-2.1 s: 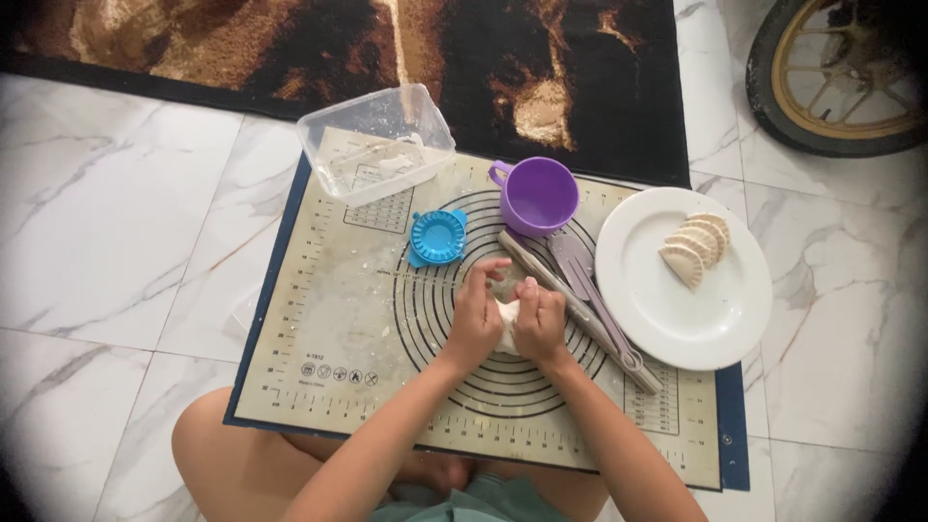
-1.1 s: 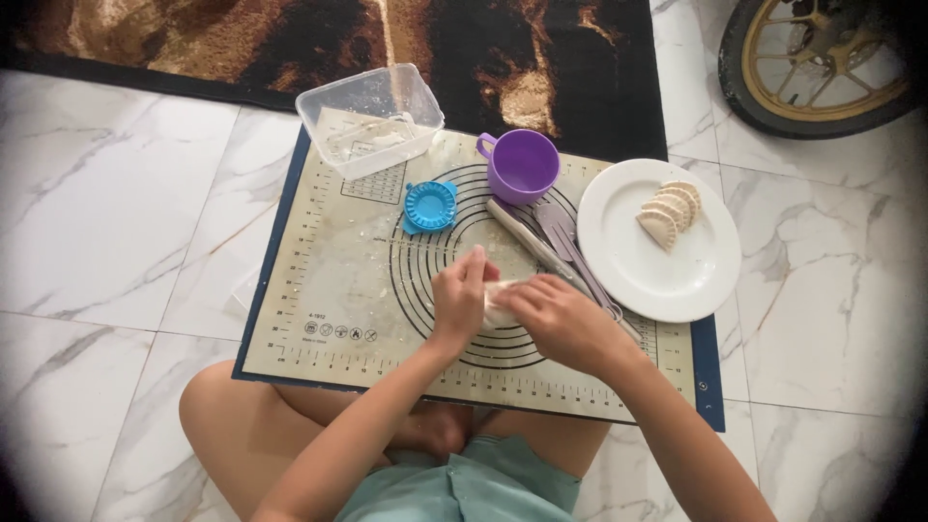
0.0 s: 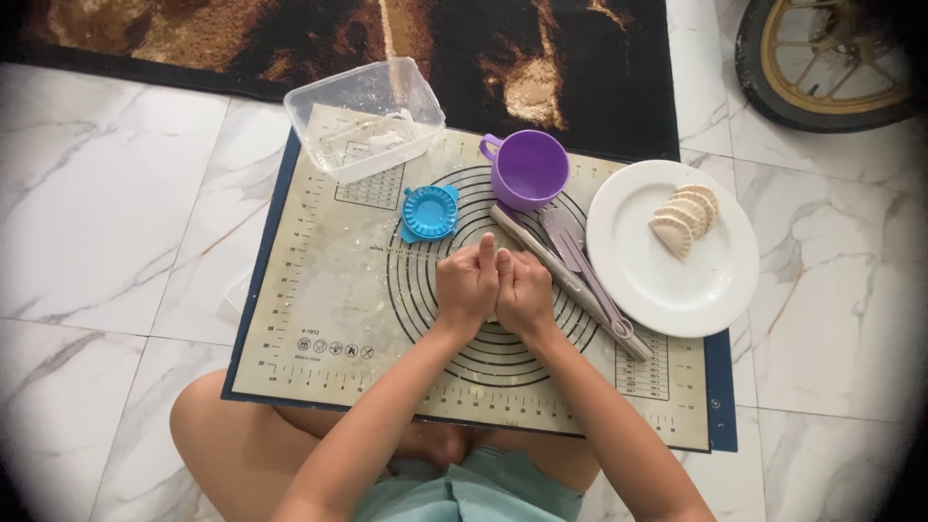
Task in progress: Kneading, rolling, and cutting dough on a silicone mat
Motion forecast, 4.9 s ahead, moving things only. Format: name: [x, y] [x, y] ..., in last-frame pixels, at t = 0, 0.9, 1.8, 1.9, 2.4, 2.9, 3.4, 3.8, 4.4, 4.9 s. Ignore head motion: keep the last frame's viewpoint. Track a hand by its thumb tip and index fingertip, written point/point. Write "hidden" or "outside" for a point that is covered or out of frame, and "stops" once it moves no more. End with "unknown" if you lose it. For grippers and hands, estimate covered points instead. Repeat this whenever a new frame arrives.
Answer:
white dough: [494, 307] [489, 297] [498, 321] [505, 327] [494, 300] [494, 311] [494, 312] [491, 302] [497, 295] [499, 320]
left hand: [491, 235]/[494, 281] [493, 224]/[487, 266] [500, 342]/[500, 308] [499, 328]/[504, 300] [515, 295]/[487, 299] [498, 260]/[489, 288] [496, 249]/[488, 287] [493, 240]/[488, 287] [490, 244]/[468, 285] [546, 293]/[516, 272]
right hand: [498, 252]/[499, 282] [501, 240]/[501, 273] [510, 348]/[507, 303] [510, 347]/[511, 308] [498, 299]/[498, 304] [489, 269]/[495, 292] [493, 260]/[501, 292] [490, 253]/[498, 289] [563, 254]/[514, 254] [593, 257]/[553, 253]

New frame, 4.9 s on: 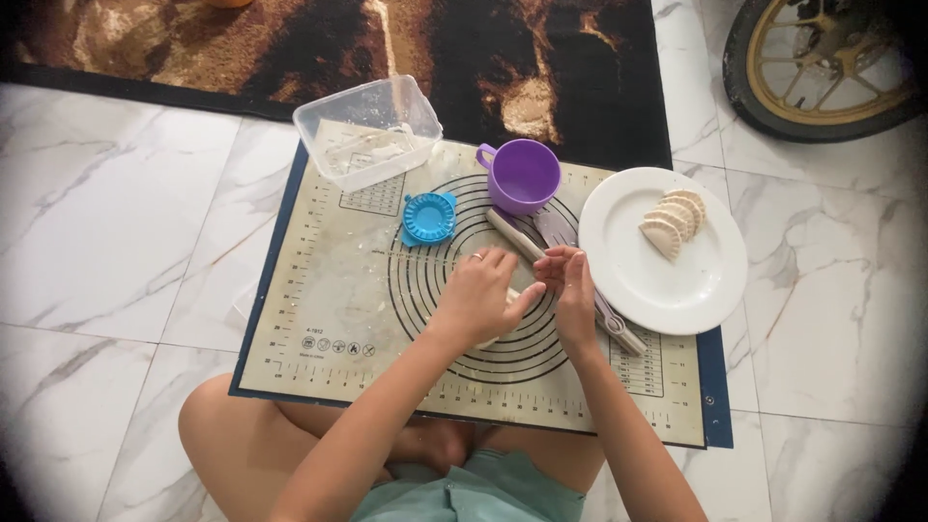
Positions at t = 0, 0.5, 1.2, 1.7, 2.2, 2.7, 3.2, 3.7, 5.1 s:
white dough: [497, 316] [492, 349] [488, 318] [477, 275] [482, 278] [480, 290] [483, 289] [486, 288] [504, 317]
left hand: [542, 289]/[514, 271] [524, 332]/[505, 338] [446, 264]/[483, 312] [454, 247]/[474, 271] [466, 231]/[473, 270] [460, 258]/[471, 252] [480, 263]/[483, 261] [486, 265]/[480, 270] [514, 290]/[494, 309]
right hand: [587, 254]/[549, 253] [569, 258]/[533, 261] [532, 287]/[498, 290] [492, 245]/[488, 266] [492, 232]/[489, 266] [489, 270]/[490, 278] [478, 272]/[473, 264] [489, 273]/[485, 287] [482, 333]/[498, 298]

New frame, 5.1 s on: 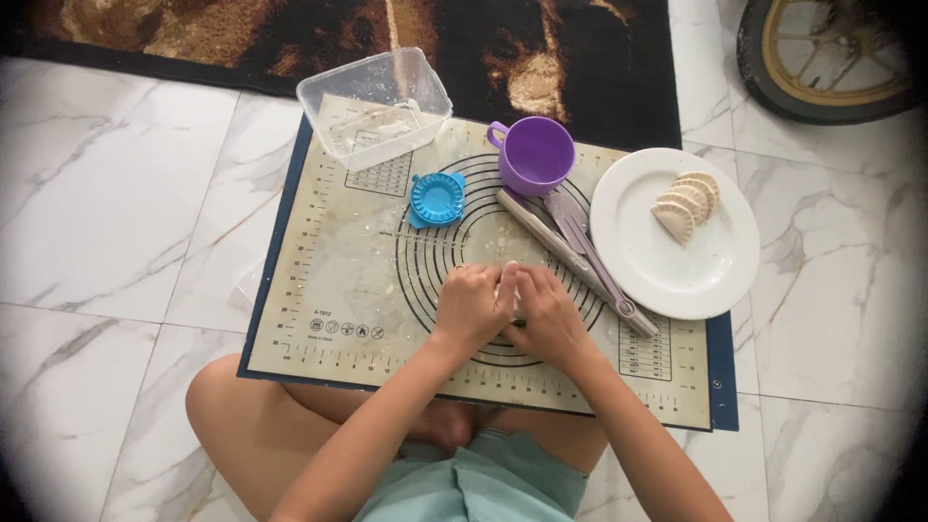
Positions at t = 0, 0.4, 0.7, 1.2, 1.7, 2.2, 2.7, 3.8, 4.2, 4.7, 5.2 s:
white dough: [512, 300] [511, 295] [512, 292] [514, 288] [517, 265] [515, 276] [491, 265] [487, 271] [501, 271] [516, 283] [503, 275]
left hand: [523, 273]/[502, 291] [506, 250]/[497, 284] [507, 241]/[497, 277] [517, 267]/[508, 258] [508, 282]/[512, 247] [512, 265]/[523, 249] [471, 245]/[461, 202] [452, 230]/[452, 226] [509, 269]/[506, 244] [543, 265]/[515, 270] [528, 248]/[501, 270]
right hand: [489, 315]/[506, 280] [486, 303]/[512, 288] [490, 303]/[504, 283] [529, 310]/[531, 281] [515, 249]/[532, 224] [527, 320]/[528, 292] [485, 243]/[502, 231] [489, 244]/[503, 261] [508, 286]/[506, 252] [551, 252]/[520, 244] [525, 241]/[513, 271]

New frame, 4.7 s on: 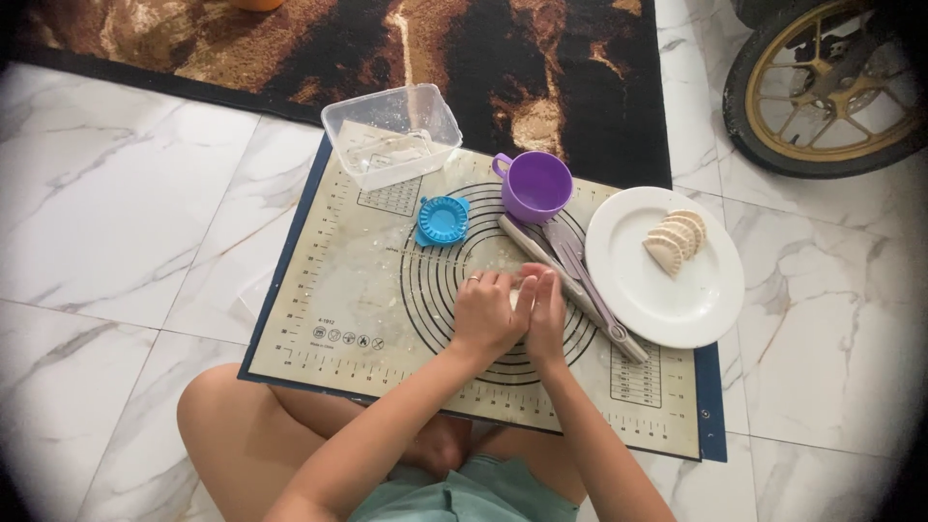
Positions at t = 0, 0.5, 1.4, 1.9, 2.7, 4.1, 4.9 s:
white dough: [516, 302] [504, 296] [509, 303] [507, 293] [490, 300] [487, 295] [505, 306]
left hand: [542, 285]/[515, 291] [529, 270]/[502, 291] [525, 250]/[505, 285] [504, 305]/[505, 259] [509, 264]/[487, 274] [494, 301]/[477, 291] [520, 286]/[490, 287]
right hand: [551, 272]/[521, 266] [525, 264]/[513, 293] [514, 245]/[510, 276] [529, 251]/[521, 279] [496, 273]/[501, 284] [483, 294]/[499, 289] [494, 324]/[497, 296]

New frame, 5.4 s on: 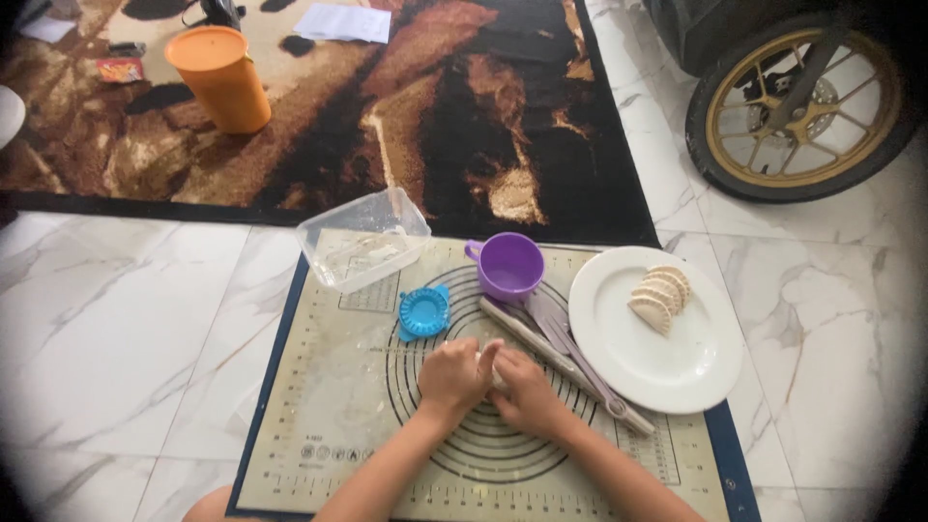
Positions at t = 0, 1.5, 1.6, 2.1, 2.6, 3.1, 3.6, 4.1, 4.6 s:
white dough: [496, 377] [485, 385] [484, 385] [477, 403] [479, 417] [473, 425] [482, 387] [478, 399] [474, 410]
left hand: [498, 349]/[477, 373] [491, 327]/[451, 282] [492, 324]/[449, 277] [490, 379]/[461, 317] [498, 430]/[468, 353] [496, 455]/[455, 374] [492, 347]/[447, 296] [477, 353]/[459, 310] [483, 414]/[467, 360]
right hand: [491, 389]/[478, 364] [483, 316]/[495, 300] [485, 321]/[492, 310] [467, 367]/[482, 320] [473, 416]/[488, 366] [475, 432]/[496, 378] [477, 337]/[523, 293] [477, 355]/[511, 309] [477, 415]/[472, 372]

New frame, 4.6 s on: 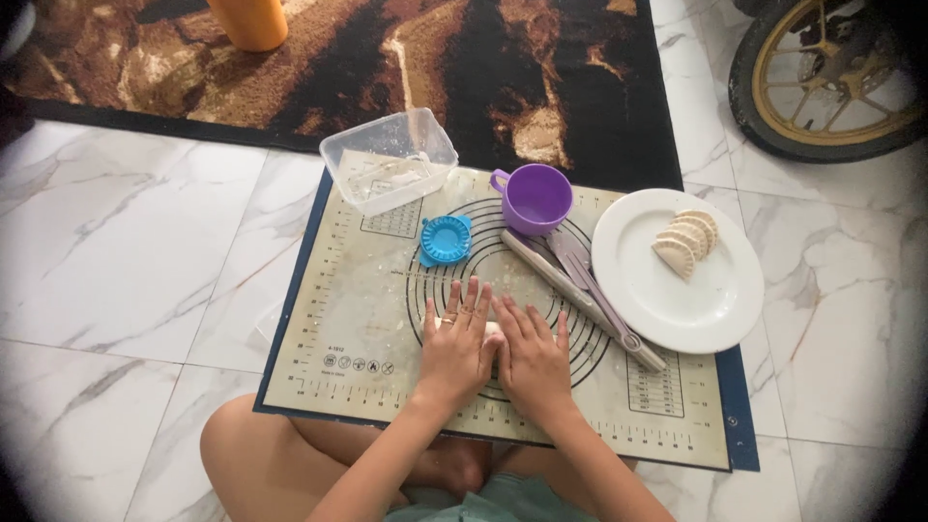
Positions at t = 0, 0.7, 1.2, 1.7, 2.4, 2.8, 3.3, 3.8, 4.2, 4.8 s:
white dough: [493, 335] [493, 318] [494, 340] [490, 353] [491, 347] [487, 356] [489, 317] [492, 322] [489, 358] [486, 364]
left hand: [502, 338]/[489, 287] [502, 316]/[480, 268] [500, 361]/[495, 309] [535, 417]/[494, 337] [532, 443]/[490, 328] [535, 460]/[490, 343] [532, 309]/[499, 252] [502, 345]/[489, 282] [483, 382]/[471, 341] [451, 373]/[457, 344]
right hand: [495, 340]/[493, 300] [496, 315]/[506, 271] [495, 350]/[497, 305] [493, 379]/[497, 334] [496, 380]/[492, 336] [492, 400]/[492, 353] [494, 298]/[498, 258] [494, 346]/[494, 303] [527, 399]/[519, 366] [512, 381]/[509, 344]

